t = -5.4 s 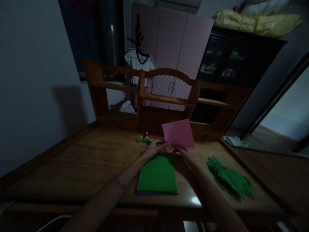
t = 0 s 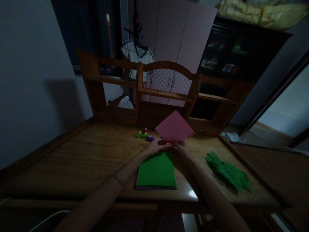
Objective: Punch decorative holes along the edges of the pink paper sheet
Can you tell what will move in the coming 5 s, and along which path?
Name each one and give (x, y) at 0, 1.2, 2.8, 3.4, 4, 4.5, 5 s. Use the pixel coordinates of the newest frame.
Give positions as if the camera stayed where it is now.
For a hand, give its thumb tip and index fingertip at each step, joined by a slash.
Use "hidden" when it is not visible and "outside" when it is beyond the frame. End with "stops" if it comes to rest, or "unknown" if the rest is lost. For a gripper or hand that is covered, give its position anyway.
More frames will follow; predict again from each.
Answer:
pink paper sheet: hidden (168, 128) (173, 128) (176, 126) (173, 129) (168, 141) (175, 146)
red craft punch: (167, 142) (167, 142) (166, 141) (166, 140) (166, 139) (163, 136) (161, 133)
left hand: (170, 146)/(170, 142) (167, 140)/(167, 141) stops

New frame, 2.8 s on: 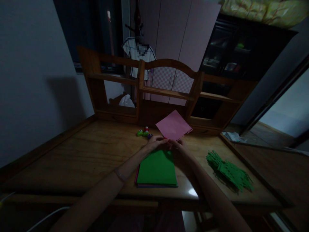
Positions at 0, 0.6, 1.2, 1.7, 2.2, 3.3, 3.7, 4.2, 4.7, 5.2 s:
pink paper sheet: (174, 126) (177, 125) (175, 127) (169, 139) (176, 144) (171, 156) stops
red craft punch: (167, 140) (167, 138) (167, 138) (165, 135) (162, 131) (169, 133) stops
right hand: (172, 140)/(170, 140) (173, 138)/(170, 140) (173, 138)/(171, 142) (172, 142)/(171, 140) (189, 131)/(183, 135) (180, 144)/(178, 146) stops

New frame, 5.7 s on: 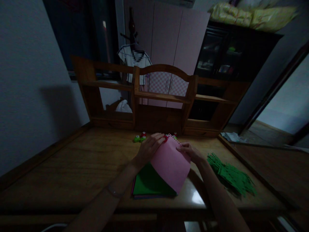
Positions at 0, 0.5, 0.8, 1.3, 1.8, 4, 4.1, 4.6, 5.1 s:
pink paper sheet: (171, 164) (170, 164) (170, 164) (170, 164) (170, 164) hidden (174, 129) (170, 130) (173, 128)
red craft punch: (166, 139) (165, 139) (165, 139) (165, 139) (165, 139) (157, 145) stops
left hand: (161, 145)/(166, 139) (161, 145)/(165, 140) (161, 146)/(165, 140) (161, 146)/(165, 141) (161, 145)/(165, 140) (165, 144)/(163, 146) (166, 144)/(164, 146) (163, 141)/(159, 149) (167, 146)/(166, 146)

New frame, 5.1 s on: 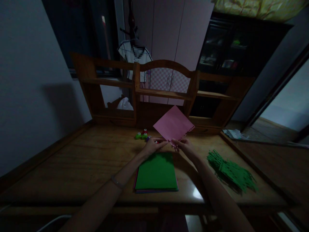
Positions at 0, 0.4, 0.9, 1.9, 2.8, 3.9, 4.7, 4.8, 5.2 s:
pink paper sheet: (174, 125) (174, 125) (173, 126) (172, 125) (173, 125) (174, 125) (181, 124) stops
red craft punch: (157, 142) (158, 142) (158, 141) (158, 142) (158, 141) (157, 144) (165, 135) stops
left hand: (168, 143)/(168, 142) (167, 143)/(167, 142) (167, 142)/(167, 141) (167, 142)/(167, 142) (167, 141)/(166, 142) (160, 136)/(161, 139) (169, 135)/(170, 131) (168, 135)/(169, 132) (166, 135)/(167, 131)
right hand: (175, 141)/(173, 144) (175, 141)/(174, 145) (175, 141)/(174, 145) (174, 140)/(172, 144) (174, 140)/(173, 144) (175, 140)/(174, 143) (178, 137)/(178, 139) stops

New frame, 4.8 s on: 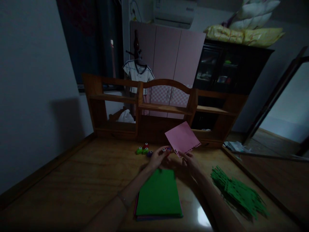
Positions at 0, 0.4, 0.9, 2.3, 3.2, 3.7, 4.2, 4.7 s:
pink paper sheet: (182, 139) (184, 139) (185, 138) (184, 139) (179, 143) (179, 142) (177, 143) (174, 144)
red craft punch: (167, 150) (167, 151) (168, 153) (169, 154) (168, 155) (169, 154) (168, 157) (168, 158)
left hand: (170, 152)/(171, 147) (168, 151)/(168, 146) (172, 158)/(169, 151) (173, 160)/(171, 154) (173, 161)/(170, 153) (172, 157)/(171, 153) (171, 155)/(171, 155) (171, 156)/(171, 160)

